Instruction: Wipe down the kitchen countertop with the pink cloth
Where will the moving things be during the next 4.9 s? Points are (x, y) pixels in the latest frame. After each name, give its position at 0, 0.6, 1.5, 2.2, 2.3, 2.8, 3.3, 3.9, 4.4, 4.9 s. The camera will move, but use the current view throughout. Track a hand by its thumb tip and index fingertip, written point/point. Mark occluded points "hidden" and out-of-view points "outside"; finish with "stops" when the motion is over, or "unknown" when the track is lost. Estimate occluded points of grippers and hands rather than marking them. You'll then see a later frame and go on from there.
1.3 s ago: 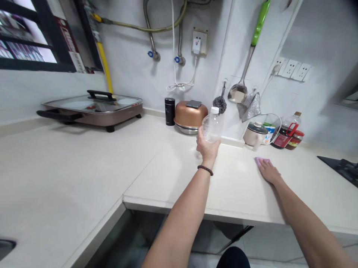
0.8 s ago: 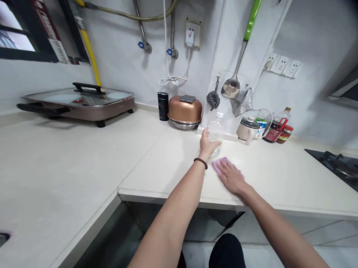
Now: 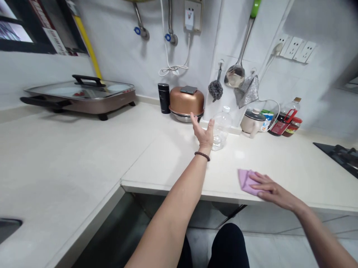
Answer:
pink cloth: (248, 182) (250, 171) (285, 175) (273, 179) (277, 180) (264, 173) (249, 148) (250, 160) (237, 147) (231, 143)
left hand: (213, 118)/(192, 111) (204, 117)/(190, 113) (206, 118)/(196, 114) (207, 119)/(200, 115) (207, 119)/(200, 115) (208, 119)/(202, 116) (206, 119)/(202, 116) (207, 120)/(203, 117) (206, 121)/(202, 117) (215, 123)/(205, 114)
right hand: (255, 194)/(247, 187) (261, 175)/(255, 167) (288, 171)/(291, 173) (279, 188)/(277, 184) (276, 179)/(274, 174) (268, 181)/(261, 174) (252, 152)/(249, 147) (252, 164)/(247, 159) (236, 152)/(233, 146) (228, 148)/(226, 142)

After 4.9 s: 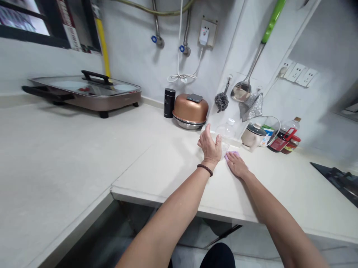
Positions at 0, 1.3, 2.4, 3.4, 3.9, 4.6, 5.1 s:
pink cloth: (231, 156) (233, 183) (295, 204) (272, 191) (265, 184) (250, 173) (237, 168)
left hand: (218, 134)/(210, 124) (220, 137)/(212, 126) (222, 136)/(216, 128) (222, 136)/(217, 127) (226, 138)/(218, 127) (229, 140)/(222, 127) (228, 140)/(224, 133)
right hand: (227, 160)/(226, 153) (230, 194)/(226, 180) (306, 193)/(309, 199) (271, 186)/(266, 176) (263, 187)/(258, 176) (249, 178)/(244, 168) (234, 168)/(231, 160)

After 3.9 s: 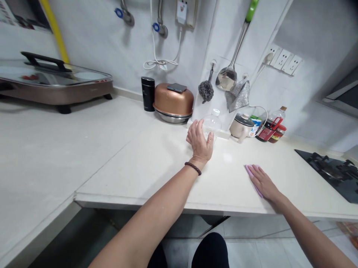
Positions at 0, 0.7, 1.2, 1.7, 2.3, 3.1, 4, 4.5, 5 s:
pink cloth: (253, 175) (238, 165) (225, 161) (218, 153) (218, 176) (217, 164) (226, 182) (211, 181) (211, 178)
left hand: (211, 132)/(202, 120) (214, 133)/(206, 120) (212, 134)/(208, 126) (208, 132)/(204, 124) (204, 131)/(199, 123) (200, 131)/(197, 123) (229, 184)/(225, 175) (208, 170)/(208, 173) (210, 181)/(211, 178)
right hand: (251, 177)/(247, 167) (237, 170)/(233, 160) (223, 162)/(220, 154) (215, 146)/(214, 141) (216, 181)/(214, 169) (216, 168)/(215, 158) (256, 168)/(249, 161) (249, 167)/(241, 164) (247, 168)/(239, 167)

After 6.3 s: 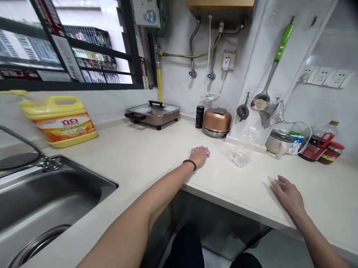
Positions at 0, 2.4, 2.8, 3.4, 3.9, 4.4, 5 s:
pink cloth: (206, 153) (208, 150) (249, 162) (206, 141) (253, 153) (220, 144) (210, 140)
left hand: (206, 155)/(209, 153) (212, 155)/(214, 151) (260, 173)/(262, 169) (212, 144)/(213, 142) (263, 164)/(265, 161) (222, 145)/(224, 144) (213, 142)/(214, 140)
right hand: (273, 183)/(277, 178) (313, 177)/(327, 170) (260, 151)/(262, 146) (262, 150)/(262, 147) (261, 151)/(259, 149) (257, 152)/(256, 152) (253, 155)/(252, 155)

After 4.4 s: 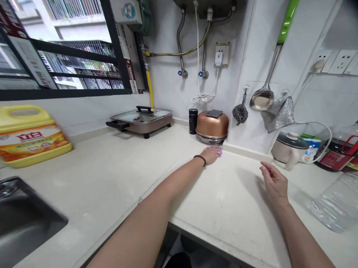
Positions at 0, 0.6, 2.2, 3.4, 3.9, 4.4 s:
pink cloth: (218, 152) (206, 148) (218, 172) (258, 220) (181, 179) (151, 184)
left hand: (220, 154)/(222, 152) (209, 150)/(211, 147) (226, 180)/(226, 173) (267, 241)/(267, 220) (186, 186)/(190, 176) (154, 191)/(163, 178)
right hand: (262, 166)/(260, 163) (256, 169)/(255, 167) (255, 173)/(255, 172) (259, 173)/(257, 173) (260, 174)/(259, 174) (256, 174)/(256, 174)

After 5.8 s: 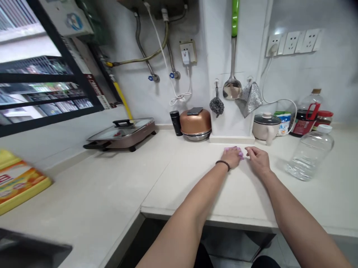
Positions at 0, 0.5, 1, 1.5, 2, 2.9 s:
pink cloth: (237, 153) (206, 151) (244, 156) (226, 169) (208, 191) (188, 175)
left hand: (241, 156)/(241, 152) (210, 152)/(210, 148) (249, 159)/(247, 154) (230, 178)/(232, 168) (209, 205)/(219, 192) (191, 183)/(194, 172)
right hand: (246, 147)/(244, 150) (257, 142)/(251, 144) (269, 139)/(259, 141) (266, 140)/(258, 144) (271, 139)/(262, 143) (267, 141)/(260, 145)

